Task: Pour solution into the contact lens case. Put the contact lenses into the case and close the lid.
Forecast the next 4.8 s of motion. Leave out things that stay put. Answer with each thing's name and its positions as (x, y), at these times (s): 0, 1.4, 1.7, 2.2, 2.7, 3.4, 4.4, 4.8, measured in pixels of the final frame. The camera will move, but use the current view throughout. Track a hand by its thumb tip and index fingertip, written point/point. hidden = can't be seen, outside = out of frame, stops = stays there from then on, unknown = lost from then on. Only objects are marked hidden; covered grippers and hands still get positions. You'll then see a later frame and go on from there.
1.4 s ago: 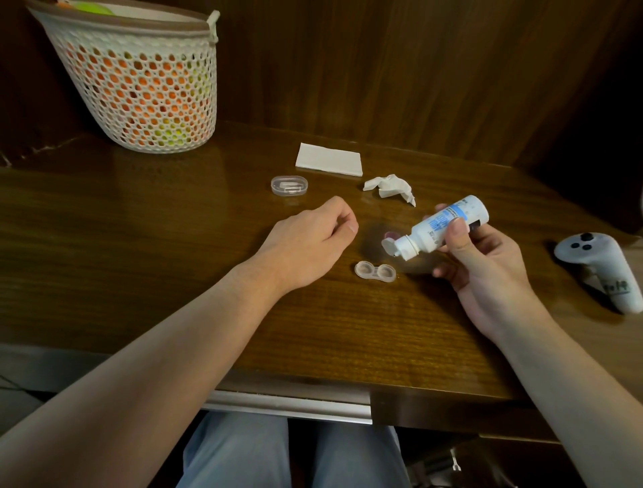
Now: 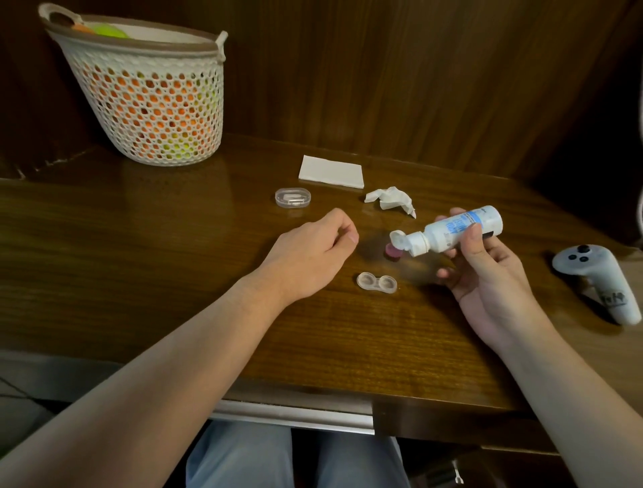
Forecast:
white solution bottle: (452, 230) (462, 180) (473, 181) (501, 215) (495, 228) (500, 226) stops
pink lens case cap: (393, 251) (393, 251) (393, 251) (393, 251) (393, 251) (392, 251) (410, 227) (394, 218)
left hand: (354, 233)/(357, 239) (460, 149)/(462, 93) (477, 137)/(488, 91) (522, 189)/(554, 146) (424, 204)/(419, 218) (374, 235)/(378, 236) (380, 250)/(384, 229) (380, 236)/(390, 203)
right hand: (473, 227)/(453, 214) (443, 188)/(423, 179) (453, 185)/(424, 179) (452, 224)/(451, 202) (472, 228)/(500, 224) (385, 256)/(392, 229) (407, 226)/(417, 215) (404, 217)/(390, 212)

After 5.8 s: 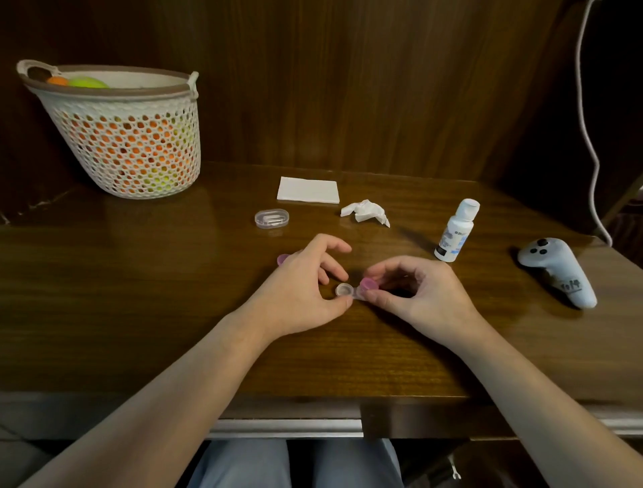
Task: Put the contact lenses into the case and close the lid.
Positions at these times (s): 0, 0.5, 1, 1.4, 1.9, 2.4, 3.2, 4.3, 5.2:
right hand: (364, 292)/(367, 274) (361, 294)/(363, 278) (360, 297)/(358, 284) (361, 295)/(357, 283) (358, 294)/(360, 280) (357, 290)/(359, 268) (358, 293)/(357, 273) (369, 297)/(358, 276) (364, 299)/(369, 290)

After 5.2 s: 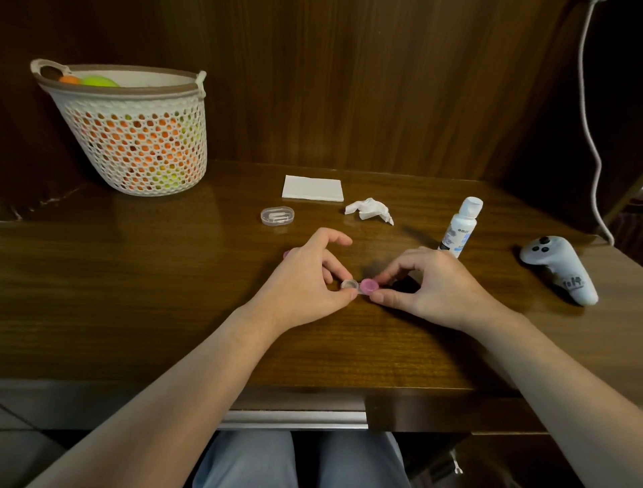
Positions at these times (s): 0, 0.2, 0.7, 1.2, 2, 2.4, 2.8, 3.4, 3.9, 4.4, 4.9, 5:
left hand: (359, 291)/(352, 238) (358, 291)/(351, 238) (359, 291)/(352, 238) (359, 292)/(352, 238) (358, 291)/(351, 238) (358, 291)/(351, 239) (359, 289)/(352, 237) (358, 290)/(351, 236) (358, 290)/(351, 238) (358, 290)/(351, 237) (356, 273)/(349, 235) (331, 249)/(331, 228)
right hand: (370, 294)/(374, 285) (365, 288)/(365, 265) (363, 291)/(359, 265) (367, 288)/(363, 262) (364, 288)/(362, 264) (357, 290)/(360, 272) (364, 287)/(356, 260) (362, 291)/(357, 259) (365, 289)/(362, 269) (362, 290)/(360, 268) (362, 291)/(358, 256) (362, 286)/(360, 252)

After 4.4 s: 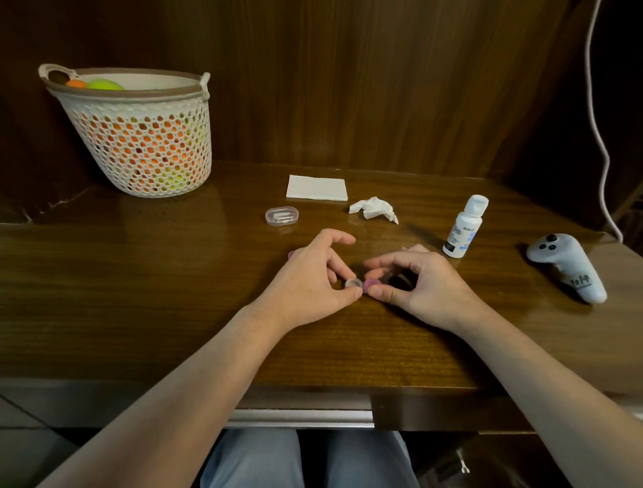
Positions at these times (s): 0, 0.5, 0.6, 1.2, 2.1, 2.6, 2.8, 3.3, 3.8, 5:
pink lens case cap: (291, 255) (294, 255) (295, 255) (299, 255) (354, 255) (357, 280) (355, 283) stops
left hand: (364, 290)/(355, 236) (361, 272)/(353, 234) (336, 249)/(336, 228) (310, 253)/(315, 241) (352, 248)/(350, 223) (339, 266)/(338, 238) (341, 274)/(339, 241) (342, 278)/(340, 242) (344, 279)/(341, 242) (362, 282)/(366, 268)
right hand: (367, 290)/(365, 267) (367, 290)/(363, 255) (367, 285)/(365, 252) (369, 276)/(367, 250) (355, 265)/(353, 237) (357, 287)/(351, 270) (352, 289)/(349, 274) (351, 290)/(347, 278) (350, 292)/(347, 277) (372, 293)/(365, 277)

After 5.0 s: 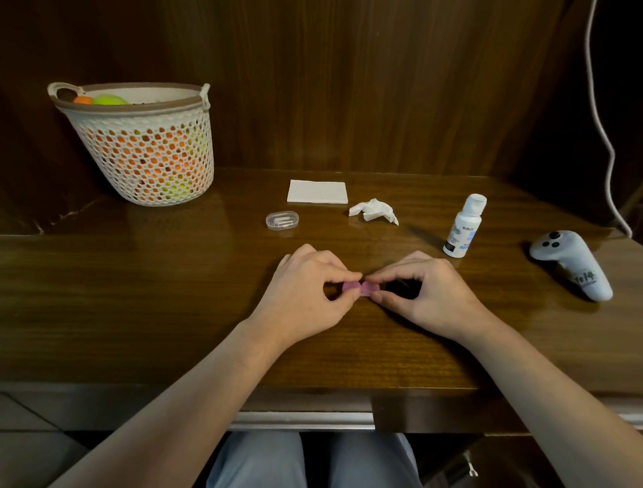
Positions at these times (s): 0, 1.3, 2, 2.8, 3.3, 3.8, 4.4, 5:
left hand: (360, 284)/(364, 270) (358, 286)/(369, 273) (364, 287)/(366, 277) (354, 288)/(365, 263) (356, 290)/(358, 250) (366, 286)/(352, 279) (353, 284)/(364, 274) (358, 284)/(360, 276)

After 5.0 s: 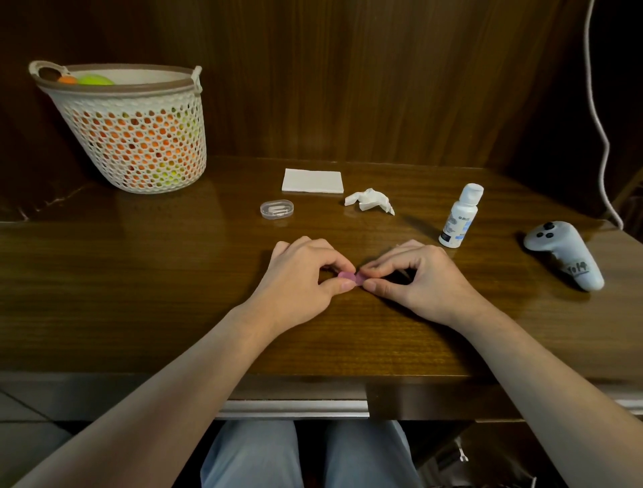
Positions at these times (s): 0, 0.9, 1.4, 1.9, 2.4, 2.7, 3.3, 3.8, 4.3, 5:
clear oval plastic box: (277, 208) (277, 208) (277, 208) (277, 208) (278, 209) (292, 212) (320, 247) (310, 244) (310, 241) (319, 238)
left hand: (353, 273)/(356, 266) (354, 272)/(350, 269) (350, 273)/(351, 269) (335, 246)/(333, 251) (285, 212)/(275, 188) (291, 216)/(291, 195) (318, 260)/(322, 228) (309, 255)/(316, 227) (308, 256)/(311, 224) (316, 258)/(312, 217)
right hand: (365, 283)/(359, 271) (363, 285)/(359, 275) (365, 286)/(360, 276) (356, 283)/(351, 265) (309, 212)/(305, 193) (307, 218)/(300, 197) (333, 255)/(315, 238) (317, 246)/(311, 250) (319, 240)/(316, 243) (333, 214)/(326, 203)

